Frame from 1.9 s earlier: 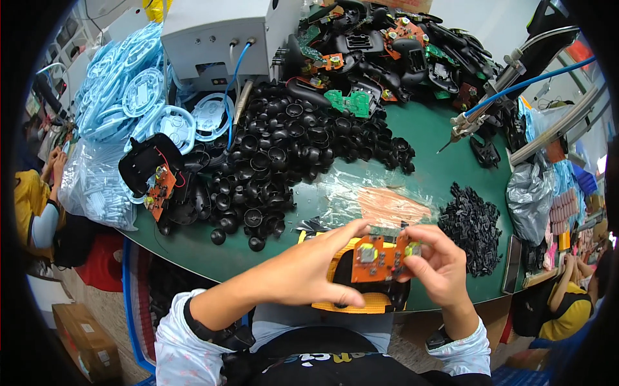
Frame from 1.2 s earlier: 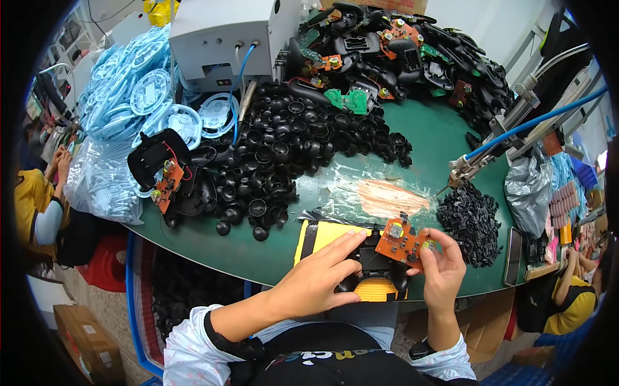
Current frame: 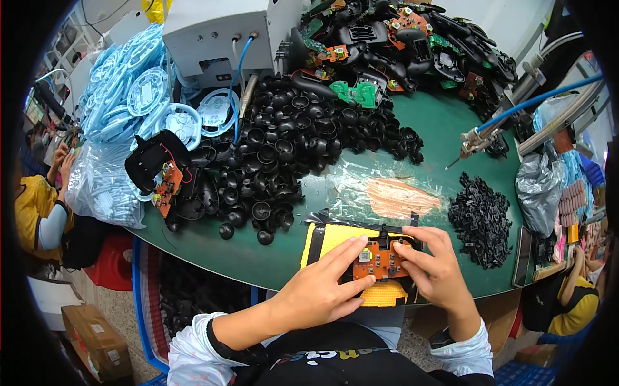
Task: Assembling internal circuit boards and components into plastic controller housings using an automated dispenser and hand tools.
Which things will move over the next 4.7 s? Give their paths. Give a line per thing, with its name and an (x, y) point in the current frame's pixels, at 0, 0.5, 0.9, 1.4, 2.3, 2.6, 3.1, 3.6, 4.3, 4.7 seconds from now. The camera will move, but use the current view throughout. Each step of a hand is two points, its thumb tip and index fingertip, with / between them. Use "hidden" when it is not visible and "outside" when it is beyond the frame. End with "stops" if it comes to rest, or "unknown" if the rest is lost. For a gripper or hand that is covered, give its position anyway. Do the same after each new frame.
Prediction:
black thumbstick cap: hidden hidden hidden hidden (336, 210) (348, 251) (362, 256) (362, 255) (367, 257) (362, 258)
black thumbstick cap: hidden hidden hidden (418, 183) (420, 253) (408, 255) (406, 257) stops
left hand: (359, 301)/(374, 278) (354, 296)/(374, 276) (350, 298)/(370, 278) (324, 159)/(324, 153) (330, 223)/(329, 207) (350, 257)/(355, 243) (366, 264)/(366, 251) (367, 264)/(364, 250) (361, 268)/(369, 251) (359, 269)/(369, 251)
right hand: (405, 263)/(397, 247) (405, 270)/(399, 258) (401, 272)/(394, 249) (424, 190)/(417, 176) (421, 260)/(427, 250) (408, 265)/(415, 255) (406, 266)/(413, 257) (406, 265)/(414, 257) (412, 270)/(412, 259) (408, 271)/(410, 260)

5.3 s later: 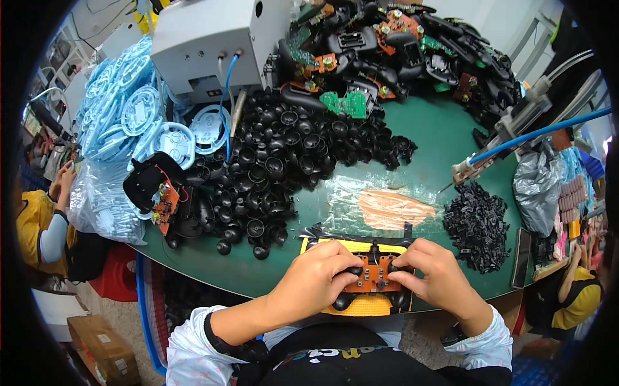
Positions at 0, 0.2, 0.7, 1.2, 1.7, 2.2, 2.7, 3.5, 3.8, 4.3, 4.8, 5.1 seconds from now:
black controller top cover: (482, 139) (482, 139) (482, 139) (488, 144) (484, 284) (360, 350) (349, 354) (377, 311) (372, 300) (368, 284) (371, 277) (373, 320)
left hand: (353, 279)/(360, 264) (352, 277)/(359, 261) (336, 286)/(338, 285) (321, 289)/(328, 276) (371, 303)/(386, 256) (337, 305)/(343, 262) (346, 337)/(351, 303) (358, 275)/(353, 246) (352, 287)/(332, 234) (359, 296)/(348, 254) (359, 291)/(352, 252) (371, 311)/(369, 270)
right hand: (394, 279)/(400, 267) (394, 278)/(399, 263) (405, 284)/(411, 266) (486, 163)/(491, 146) (491, 248)/(482, 236) (419, 278)/(428, 252) (405, 288)/(411, 267) (390, 299)/(418, 248) (396, 293)/(414, 253) (384, 298)/(398, 258) (386, 298)/(400, 258) (382, 309)/(404, 283)

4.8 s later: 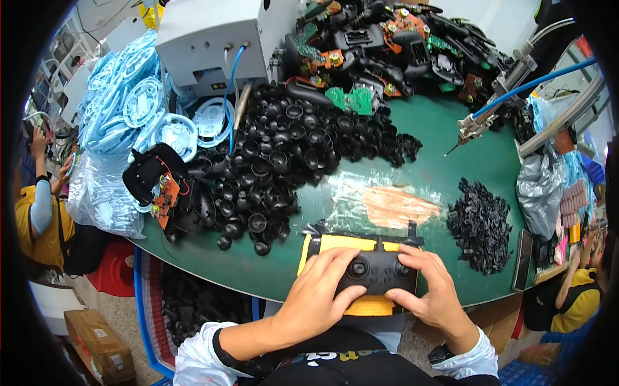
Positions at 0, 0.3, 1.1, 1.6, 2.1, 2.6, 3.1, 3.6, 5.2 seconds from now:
black controller bottom housing: (377, 278) (378, 293) (373, 321) (391, 308) (361, 295) (359, 291) (360, 290) (360, 294) (360, 272)
black controller top cover: (377, 272) (377, 297) (373, 311) (391, 280) (361, 296) (356, 292) (358, 287) (356, 292) hidden
hanging electric screwdriver with blue hose: (517, 75) (517, 75) (517, 75) (517, 75) (517, 75) (517, 75) (517, 75) (517, 75) (504, 334)
left hand: (360, 289)/(354, 249) (373, 309)/(372, 267) (371, 320)/(373, 296) (365, 311)/(355, 251) (350, 309)/(342, 287) (337, 310)/(338, 291) (348, 300)/(345, 278) (337, 309)/(341, 284) (358, 290)/(392, 277)
right hand: (388, 297)/(403, 256) (384, 308)/(407, 281) (377, 318)/(389, 301) (383, 319)/(395, 274) (373, 306)/(381, 283) (371, 302)/(379, 285) (368, 298)/(378, 276) (367, 299)/(376, 279) (564, 339)/(550, 337)

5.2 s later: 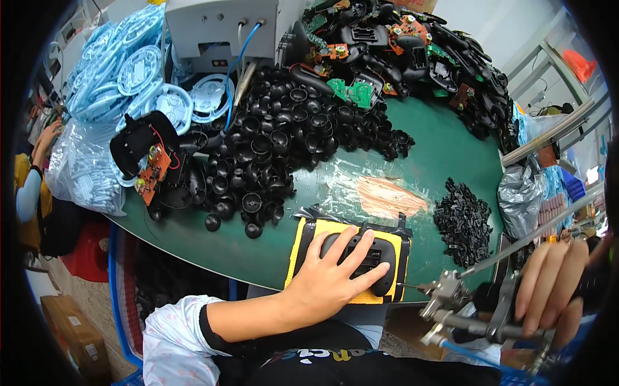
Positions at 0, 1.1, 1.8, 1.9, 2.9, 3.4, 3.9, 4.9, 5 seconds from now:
black controller bottom housing: (363, 259) (365, 259) (369, 265) (367, 264) (366, 254) (370, 258) (367, 263) (369, 271) (368, 272)
hanging electric screwdriver with blue hose: (513, 309) hidden (526, 268) (526, 271) (431, 323) (345, 344) (516, 278) (519, 51) (519, 51)
left hand: (352, 281)/(387, 268) (361, 283)/(388, 265) (365, 282)/(362, 242) (362, 276)/(353, 236) (367, 261)/(358, 233) (368, 261)/(361, 234) (345, 309)/(368, 272) (361, 284)/(353, 257) (361, 284)/(352, 257)

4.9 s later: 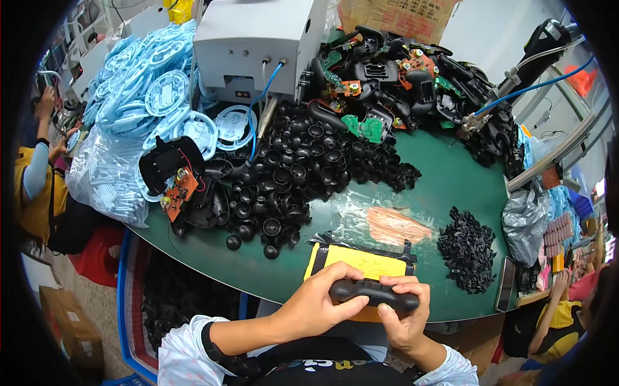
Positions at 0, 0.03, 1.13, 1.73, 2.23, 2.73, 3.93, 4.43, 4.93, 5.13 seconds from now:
orange circuit board: hidden hidden hidden (377, 40) (422, 240) (361, 280) (376, 280) (372, 288) (365, 292) (364, 285)
black controller bottom housing: hidden hidden hidden (386, 63) (435, 290) (384, 304) (396, 304) (396, 304) (396, 304) (397, 293)
left hand: (366, 302)/(359, 278) (366, 302)/(359, 278) (312, 143)/(320, 112) (361, 32)/(363, 28) (376, 226)/(384, 214) (339, 276)/(342, 265) (347, 291)/(354, 259) (349, 296)/(361, 271) (366, 300)/(371, 282) (367, 284)/(373, 279)
right hand: (376, 308)/(399, 289) (376, 307)/(398, 289) (377, 303)/(382, 291) (376, 301)/(377, 296) (414, 268)/(378, 262) (402, 313)/(409, 289) (399, 283)/(403, 274) (395, 281)/(398, 274) (395, 275)/(393, 264) (410, 272)/(413, 264)

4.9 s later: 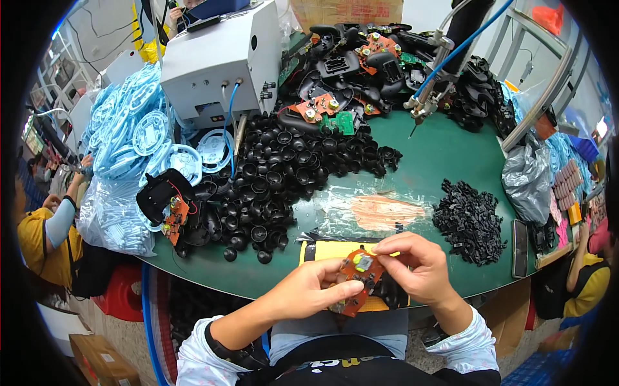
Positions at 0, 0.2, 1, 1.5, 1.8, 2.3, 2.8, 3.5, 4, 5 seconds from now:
orange circuit board: (356, 281) (354, 274) (338, 274) (345, 276) (350, 274) (354, 276) (361, 275) (362, 284) (379, 265) (400, 263)
black controller bottom housing: (385, 288) (379, 277) (379, 272) (380, 269) (377, 270) (375, 272) (377, 272) (359, 301) (377, 287) (382, 286)
small black plastic button piece: hidden hidden hidden (430, 202) (389, 270) (379, 276) (380, 282) hidden hidden hidden
left hand: (357, 288)/(364, 271) (355, 272)/(364, 267) (341, 278)/(348, 263) (353, 285)/(353, 265) (357, 282)/(359, 263) (361, 284)/(363, 263) (368, 285)/(367, 267) (363, 297)/(374, 290) (345, 284)/(341, 260) (369, 316)/(360, 299)
right hand: (384, 259)/(378, 249) (399, 254)/(399, 245) (447, 213)/(451, 211) (437, 206)/(440, 206) (391, 271)/(387, 271) (381, 278)/(378, 277) (381, 284)/(379, 284) (370, 306)/(366, 258) (398, 254)/(391, 232) (419, 264)/(422, 245)

